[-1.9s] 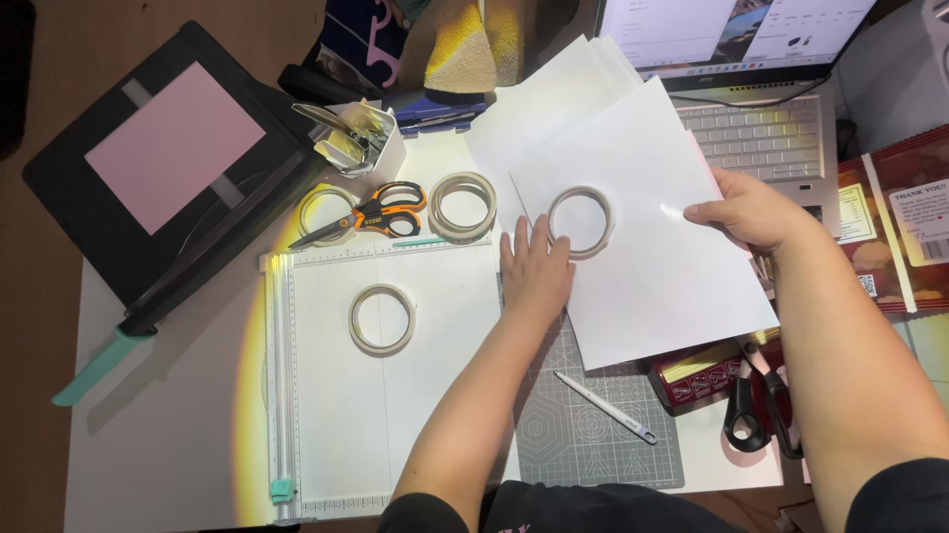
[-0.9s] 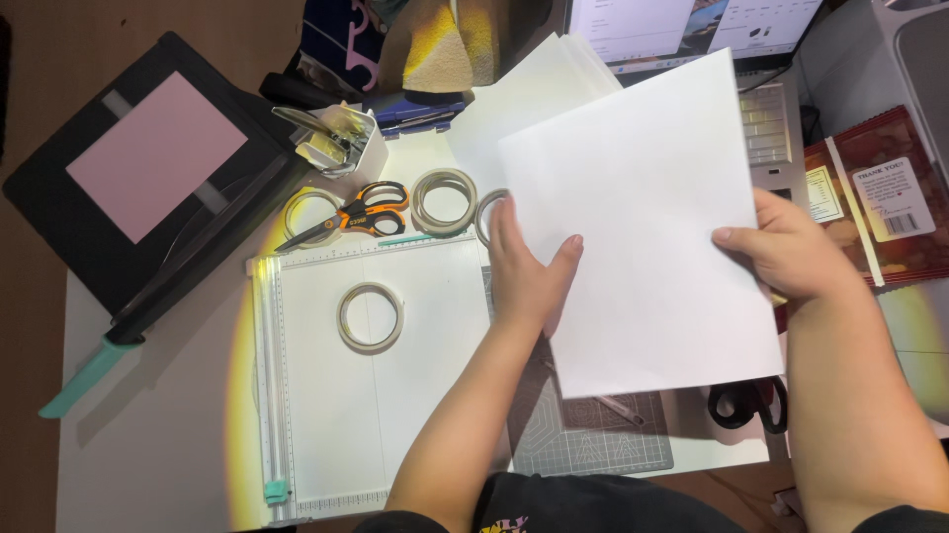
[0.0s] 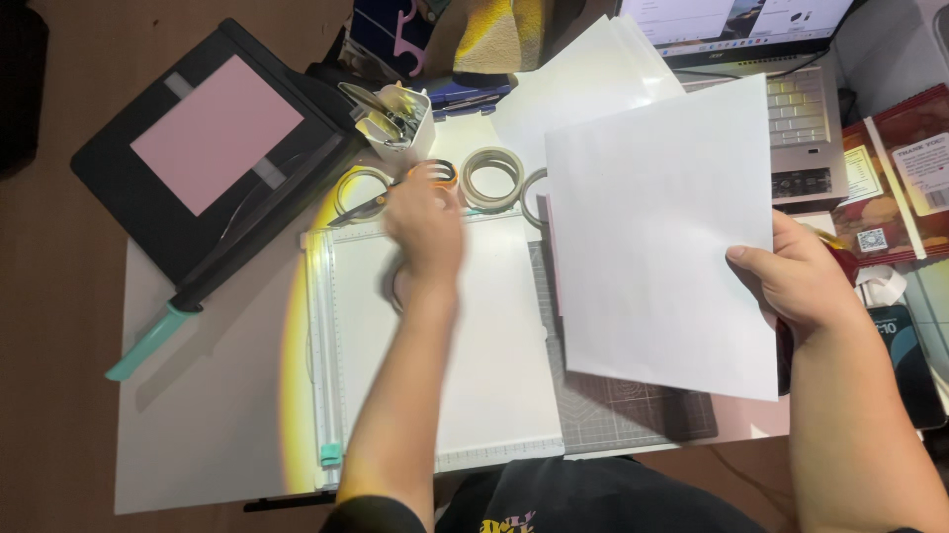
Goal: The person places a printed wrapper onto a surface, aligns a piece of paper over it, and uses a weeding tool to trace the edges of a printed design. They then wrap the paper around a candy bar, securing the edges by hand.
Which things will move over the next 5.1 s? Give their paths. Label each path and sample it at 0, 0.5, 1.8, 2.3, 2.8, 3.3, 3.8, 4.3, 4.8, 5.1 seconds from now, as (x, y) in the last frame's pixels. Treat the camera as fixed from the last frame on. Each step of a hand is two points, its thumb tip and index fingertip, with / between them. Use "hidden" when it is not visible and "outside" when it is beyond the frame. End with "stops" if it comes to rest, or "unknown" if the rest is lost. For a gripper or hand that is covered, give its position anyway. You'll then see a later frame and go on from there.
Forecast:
red printed wrapper sheet with white back: (664, 237) (644, 298) (674, 272) (548, 297) (485, 344) (493, 359) (483, 340) (441, 311) stops
pink paper sheet: hidden (522, 304) hidden (560, 285) (490, 336) (485, 355) (475, 340) (434, 305) stops
cream tape roll: (409, 287) (409, 287) (409, 287) (409, 287) (409, 287) (409, 287) (363, 254) (439, 354) (455, 347) (466, 352)
left hand: (447, 191)/(431, 166) (429, 168)/(375, 137) (406, 236)/(387, 210) (476, 299)/(545, 284) (342, 314)/(413, 312) (384, 289)/(378, 269) (330, 251)/(326, 237) (410, 342)/(411, 331) (424, 340)/(428, 313) (436, 339)/(430, 314)
right hand: (731, 251)/(718, 214) (721, 306)/(712, 265) (740, 332)/(737, 295) (536, 362)/(523, 330) (497, 415)/(475, 389) (495, 437)/(472, 412) (481, 420)/(458, 390) (433, 380)/(415, 363) (476, 366)/(491, 348) (480, 352)/(492, 336)

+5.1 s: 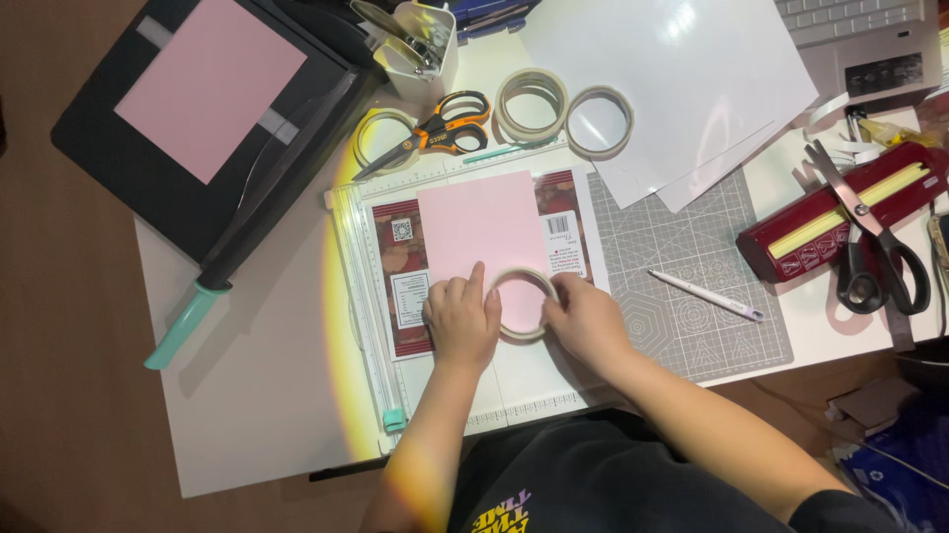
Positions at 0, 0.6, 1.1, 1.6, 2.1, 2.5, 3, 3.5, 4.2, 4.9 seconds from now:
cream tape roll: (522, 305) (692, 224) stops
left hand: (493, 294)/(481, 268) (463, 280)/(434, 253) (415, 271)/(353, 261) (414, 288)/(375, 267) (484, 280)/(453, 240) (482, 274)/(449, 235) (484, 277)/(449, 235) (477, 261)/(430, 218) (474, 245)/(422, 208) (477, 303)/(422, 277)
right hand: (543, 303)/(551, 285) (651, 246)/(679, 220) (508, 325)/(506, 289) (519, 334)/(517, 296) (593, 269)/(607, 239) (610, 245)/(607, 229) (608, 246)/(606, 231) (607, 242)/(606, 226) (570, 251)/(578, 226) (514, 310)/(513, 268)

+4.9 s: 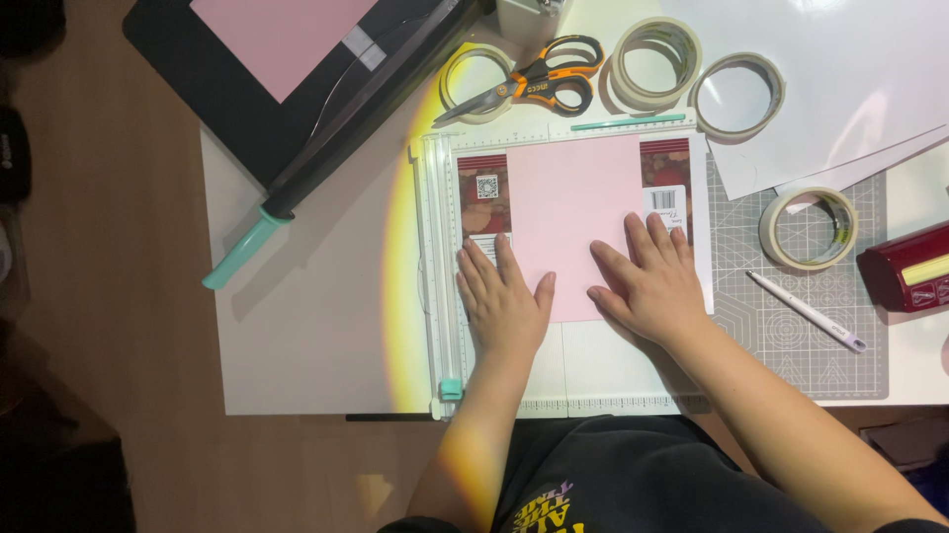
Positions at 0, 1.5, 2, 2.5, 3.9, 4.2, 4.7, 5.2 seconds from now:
left hand: (553, 277)/(499, 239) (533, 190)/(471, 164) (530, 191)/(468, 166) (531, 195)/(468, 166) (594, 328)/(547, 277) (639, 222)/(632, 175) (652, 225)/(634, 171) (650, 227)/(635, 172)
right hand: (591, 290)/(596, 244) (591, 288)/(596, 243) (593, 287)/(597, 242) (594, 289)/(600, 241) (592, 291)/(598, 243) (595, 290)/(603, 243) (722, 270)/(727, 254) (718, 298)/(727, 279)

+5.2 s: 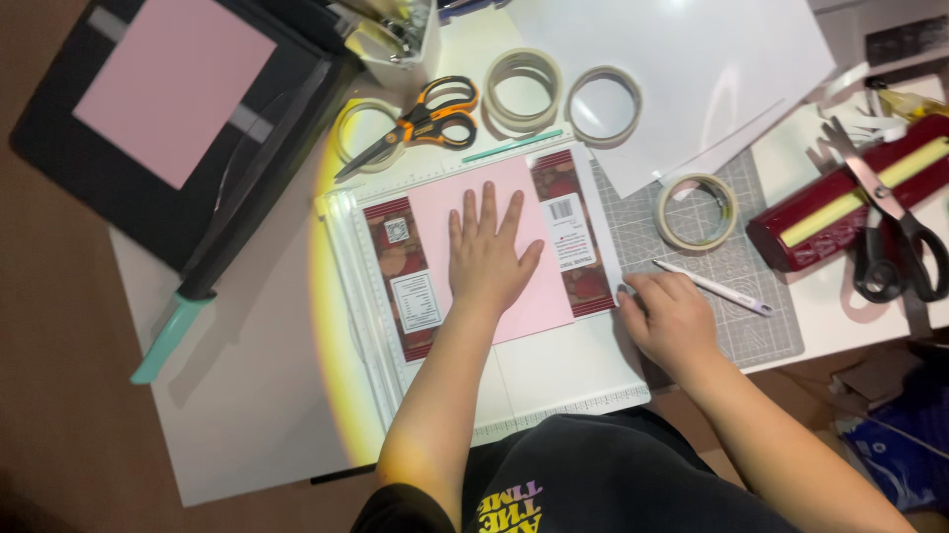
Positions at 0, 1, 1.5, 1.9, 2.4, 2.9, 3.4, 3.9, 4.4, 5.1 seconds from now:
left hand: (541, 243)/(518, 195) (446, 230)/(397, 199) (445, 230)/(398, 199) (445, 228)/(397, 199) (445, 223)/(392, 195) (445, 250)/(399, 225) (475, 306)/(426, 273) (485, 261)/(453, 219) stops
right hand: (621, 295)/(624, 276) (539, 294)/(542, 252) (598, 223)/(598, 205) (604, 216)/(596, 205) (600, 215)/(595, 204) (514, 289)/(519, 247) (513, 291)/(519, 248) (525, 275)/(535, 232) (525, 281)/(521, 242) (525, 281)/(521, 243)

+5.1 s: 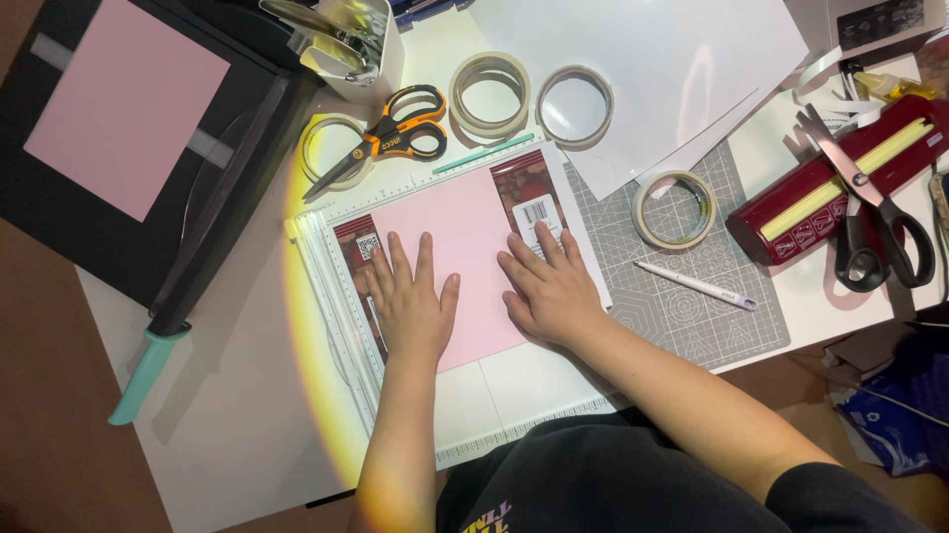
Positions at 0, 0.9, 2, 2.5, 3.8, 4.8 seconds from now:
left hand: (456, 275)/(425, 235) (501, 229)/(501, 186) (499, 224)/(478, 181) stops
right hand: (506, 292)/(499, 254) (506, 292)/(502, 252) (508, 195)/(495, 166) (509, 199)/(494, 165) (511, 197)/(499, 176) (553, 337)/(542, 312)

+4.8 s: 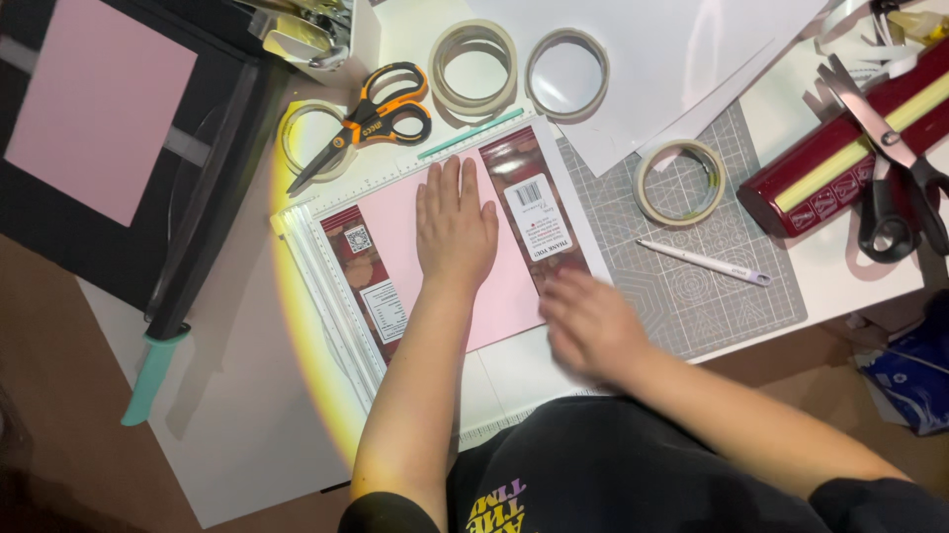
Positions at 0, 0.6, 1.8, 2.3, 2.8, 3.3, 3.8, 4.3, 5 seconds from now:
right hand: (547, 328)/(535, 302) (532, 363)/(525, 326) stops

